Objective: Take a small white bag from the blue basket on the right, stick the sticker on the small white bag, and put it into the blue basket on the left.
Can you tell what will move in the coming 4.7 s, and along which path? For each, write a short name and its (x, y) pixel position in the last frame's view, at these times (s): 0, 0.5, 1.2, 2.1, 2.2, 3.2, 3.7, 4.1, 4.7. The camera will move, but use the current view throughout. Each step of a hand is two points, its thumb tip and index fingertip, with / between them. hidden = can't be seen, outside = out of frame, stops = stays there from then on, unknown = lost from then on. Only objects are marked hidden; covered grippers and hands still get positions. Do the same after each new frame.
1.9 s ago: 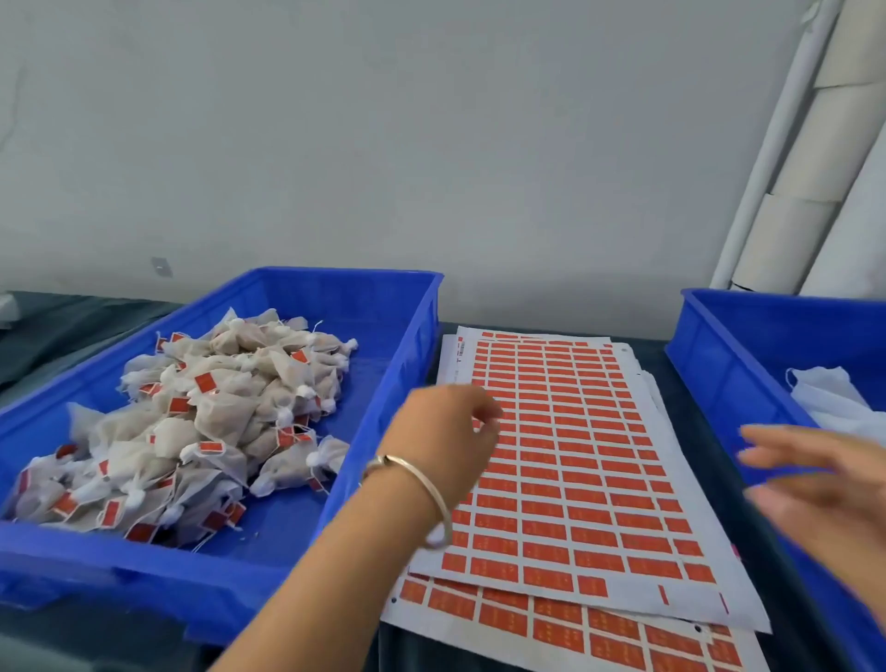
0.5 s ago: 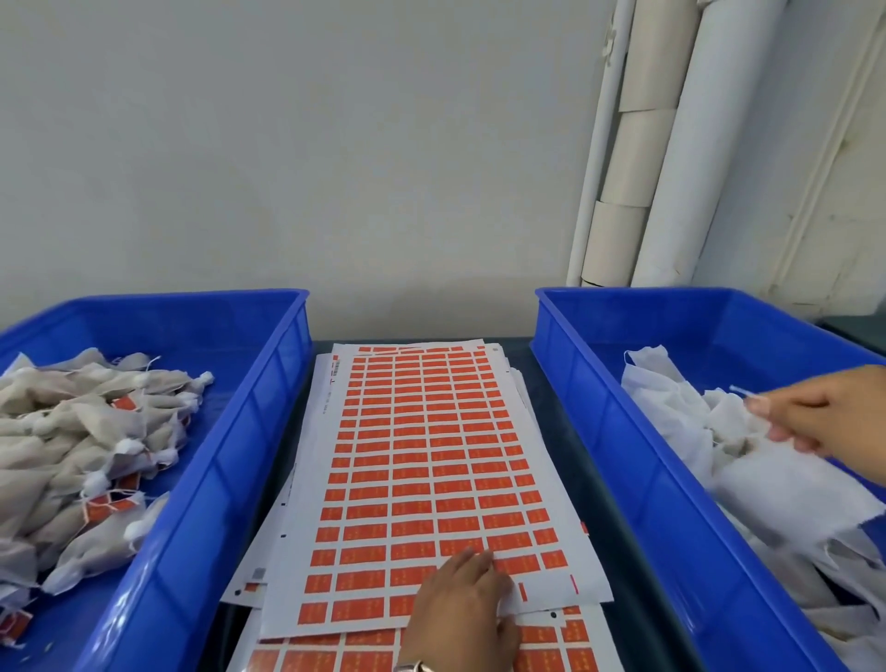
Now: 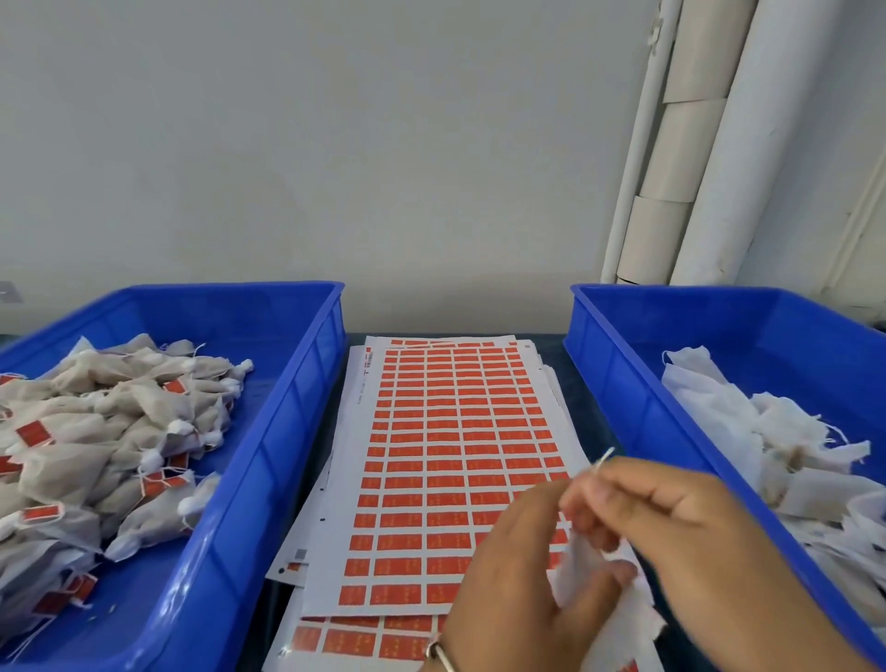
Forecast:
small white drawstring bag: (609, 610) (563, 611) (516, 613) (558, 541) (553, 527) (506, 559) (512, 550) (521, 557) (537, 566)
left hand: (647, 572)/(630, 491) (519, 561)/(513, 579) (497, 515)/(520, 528) (434, 509)/(437, 522) (455, 539)/(457, 552) (478, 494)/(489, 513) (484, 514)/(492, 517) (511, 531)/(485, 477) (518, 545)/(533, 525)
right hand: (573, 485)/(548, 508) (515, 492)/(520, 542) (468, 529)/(462, 522) (538, 494)/(510, 483) (533, 497)/(510, 474) (465, 541)/(488, 540) (490, 533)/(497, 520) (497, 523)/(486, 529) (509, 542)/(481, 533)

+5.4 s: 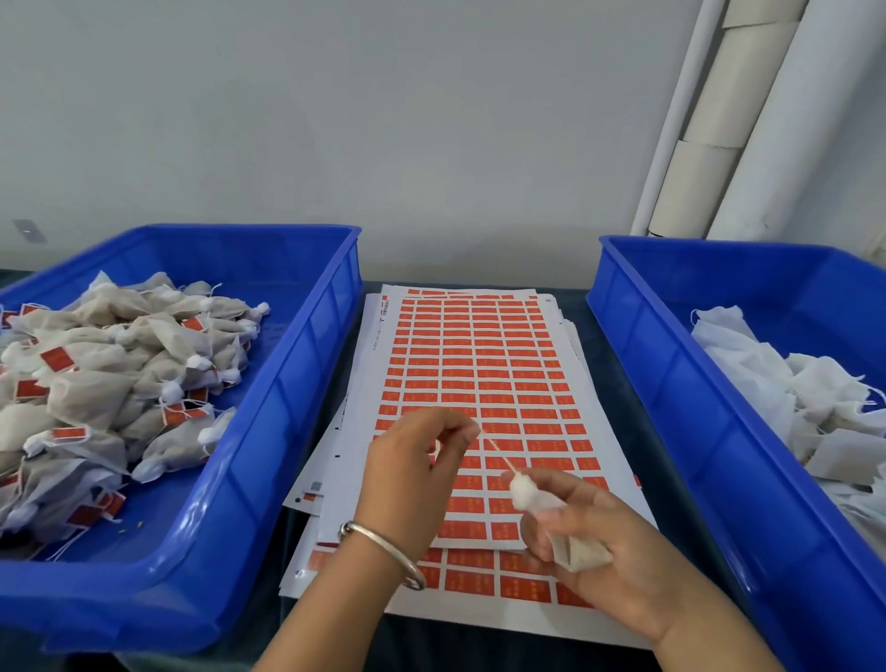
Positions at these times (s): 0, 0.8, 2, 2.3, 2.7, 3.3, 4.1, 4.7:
small white drawstring bag: (565, 531) (595, 601) (548, 608) (548, 607) (564, 608) (560, 535) (531, 518) (548, 526)
red sticker: (490, 530) (490, 530) (504, 503) (499, 505) (460, 501) (484, 483) (537, 458) (563, 461)
left hand: (478, 426)/(485, 426) (520, 541)/(500, 474) (516, 508)/(520, 498) (508, 500)/(518, 502) (441, 461)/(456, 471) (456, 448)/(474, 457) (514, 440)/(540, 450) (531, 444)/(554, 451)
right hand: (514, 520)/(498, 482) (578, 520)/(567, 530) (511, 508)/(514, 512) (510, 513)/(513, 511) (527, 513)/(524, 524) (557, 480)/(536, 472) (539, 460)/(538, 406) (564, 429)/(575, 403)

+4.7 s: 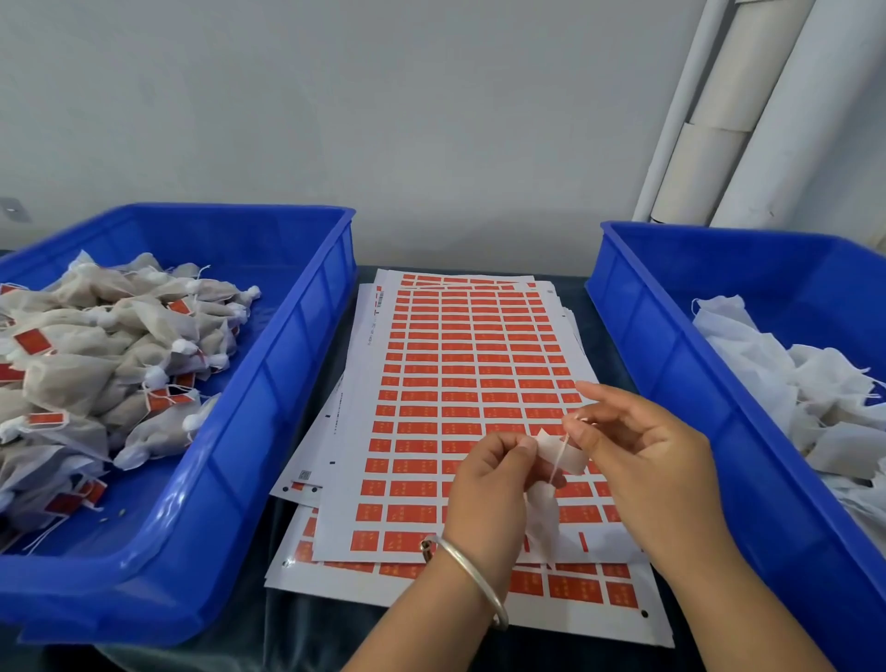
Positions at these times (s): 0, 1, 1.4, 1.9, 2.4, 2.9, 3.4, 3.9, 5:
small white drawstring bag: (543, 520) (520, 486) (517, 509) (499, 522) (276, 353) (195, 426) hidden hidden hidden
red sticker: (559, 453) (573, 463) (542, 437) (532, 439) (272, 256) hidden hidden hidden hidden
left hand: (526, 435)/(550, 442) (575, 452)/(582, 452) (538, 423)/(545, 430) (526, 427)/(531, 435) (258, 255)/(259, 263) (167, 356)/(173, 381) (422, 408)/(433, 408) (547, 510)/(566, 497) (549, 530)/(562, 511)
right hand: (561, 420)/(573, 394) (566, 414)/(580, 389) (535, 437)/(553, 390) (520, 434)/(538, 394) (476, 432)/(483, 384) (461, 463)/(456, 423) (575, 448)/(570, 408) (782, 504)/(752, 452) (855, 457)/(835, 445)

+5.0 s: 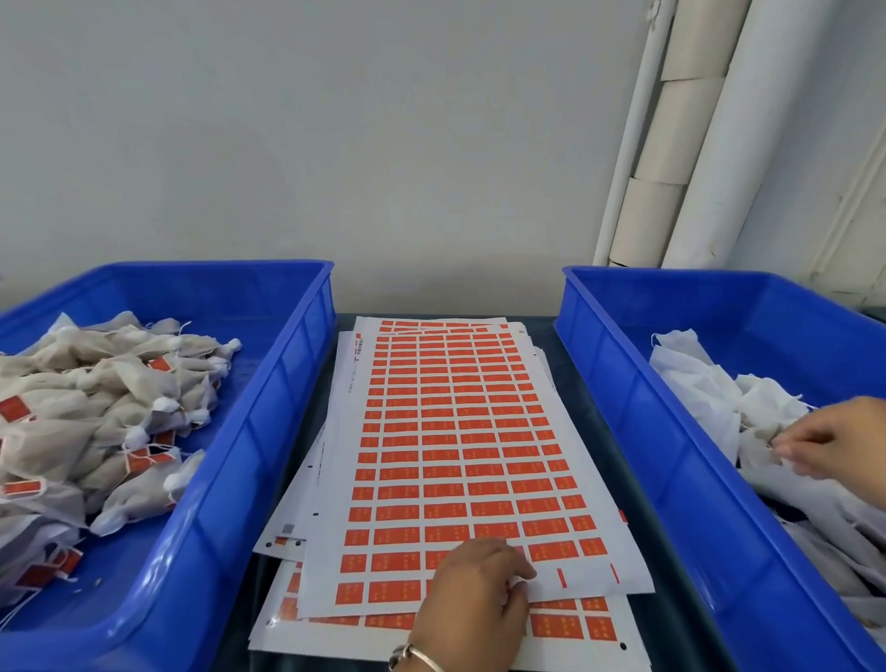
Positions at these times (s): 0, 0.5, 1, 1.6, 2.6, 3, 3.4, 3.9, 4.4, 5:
small white drawstring bag: (810, 492) hidden hidden (476, 524) (459, 542) (464, 553) (494, 561) (542, 502) (496, 553) (490, 522)

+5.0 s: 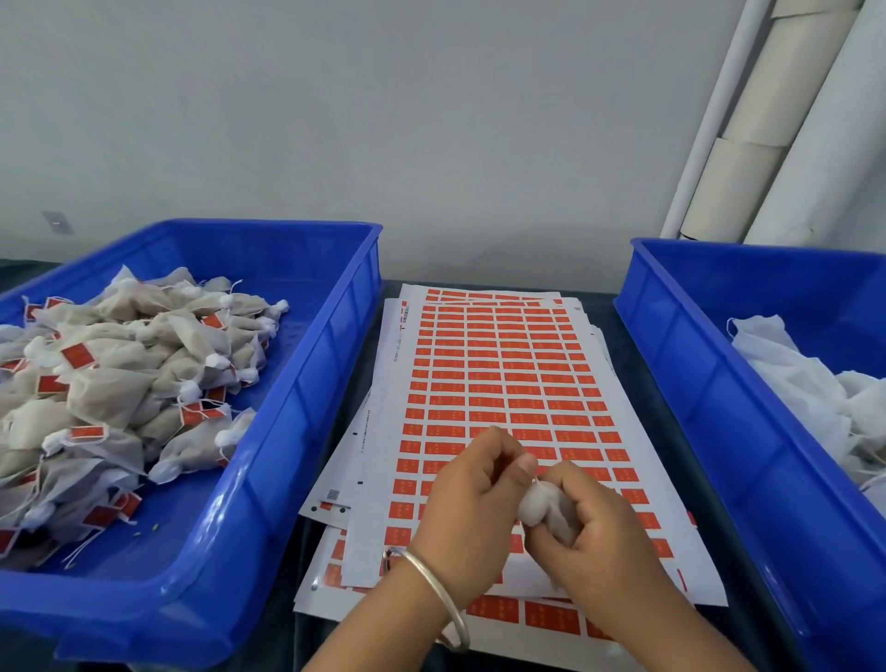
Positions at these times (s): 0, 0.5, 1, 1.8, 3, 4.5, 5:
small white drawstring bag: (551, 513) (556, 506) (570, 541) (580, 542) (538, 563) (580, 638) (582, 644)
left hand: (531, 449)/(540, 468) (514, 452)/(519, 473) (519, 500)/(535, 484) (556, 502)/(560, 479) (493, 418)/(501, 402) (513, 580)/(510, 539) (512, 566)/(517, 541)
right hand: (505, 503)/(521, 496) (527, 501)/(536, 478) (519, 493)/(518, 496) (541, 505)/(523, 497) (549, 488)/(500, 474) (539, 527)/(532, 543) (535, 533)/(526, 552)

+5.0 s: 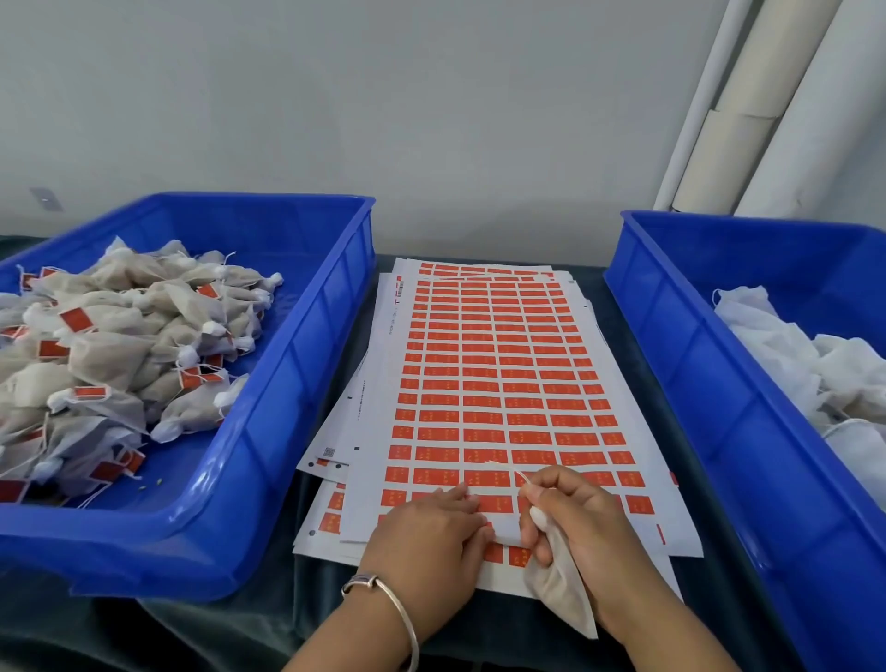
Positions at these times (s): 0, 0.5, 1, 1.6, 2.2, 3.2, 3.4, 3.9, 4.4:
small white drawstring bag: (561, 578) (561, 580) (523, 528) (514, 508) (525, 515) (525, 486) (530, 517) (513, 506) (506, 494)
red sticker: hidden (436, 519) (440, 451) (529, 419) (552, 438) (571, 442) (568, 443) (544, 427) (532, 415)
left hand: (498, 513)/(504, 493) (459, 484)/(462, 497) (415, 439)/(437, 450) (503, 411)/(527, 416) (521, 413)/(545, 424) (575, 451)/(590, 438) (562, 432)/(577, 425) (541, 415)/(547, 417) (527, 410)/(532, 418)
right hand: (520, 483)/(511, 498) (523, 485)/(513, 502) (524, 463)/(527, 469) (538, 421)/(545, 418) (555, 415)/(559, 420) (565, 405)/(556, 409) (558, 406)/(551, 412) (540, 425)/(553, 397) (541, 414)/(547, 396)

